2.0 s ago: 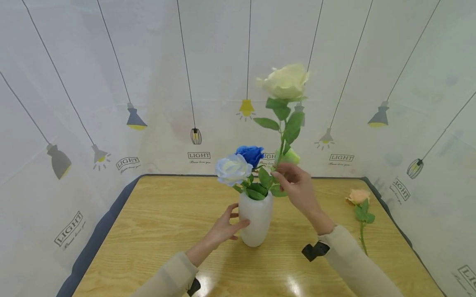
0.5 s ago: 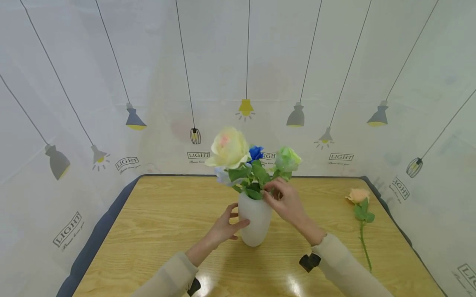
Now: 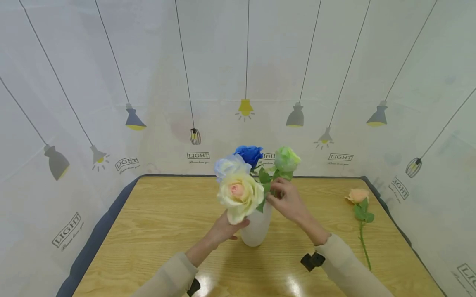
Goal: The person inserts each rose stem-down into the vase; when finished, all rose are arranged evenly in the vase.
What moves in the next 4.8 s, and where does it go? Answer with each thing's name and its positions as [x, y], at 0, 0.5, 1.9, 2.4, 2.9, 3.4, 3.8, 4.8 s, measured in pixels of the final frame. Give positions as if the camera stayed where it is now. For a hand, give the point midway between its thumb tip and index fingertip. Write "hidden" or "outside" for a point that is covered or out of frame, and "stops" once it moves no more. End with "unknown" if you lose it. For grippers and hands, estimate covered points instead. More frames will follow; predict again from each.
cream rose with pink center: [240, 196] [242, 193] [239, 184] stops
right hand: [266, 193] [255, 193] [253, 188] [286, 185] [314, 194] [339, 206] [360, 217] [352, 236]

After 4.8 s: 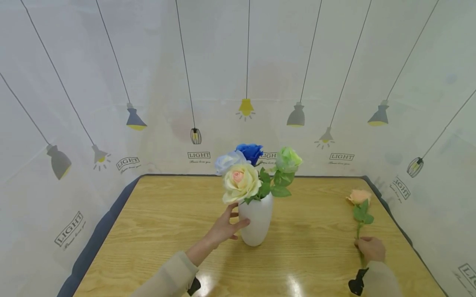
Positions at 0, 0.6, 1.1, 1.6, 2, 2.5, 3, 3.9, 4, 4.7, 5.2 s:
peach rose: [359, 198] [343, 192] [335, 161] [335, 136] [340, 116] [337, 95] [309, 97] [276, 134] [267, 136] [266, 135] [274, 149]
right hand: [353, 236] [338, 222] [326, 208] [314, 195] [306, 185] [290, 167] [270, 170] [268, 188] [269, 183] [261, 166] [269, 178]

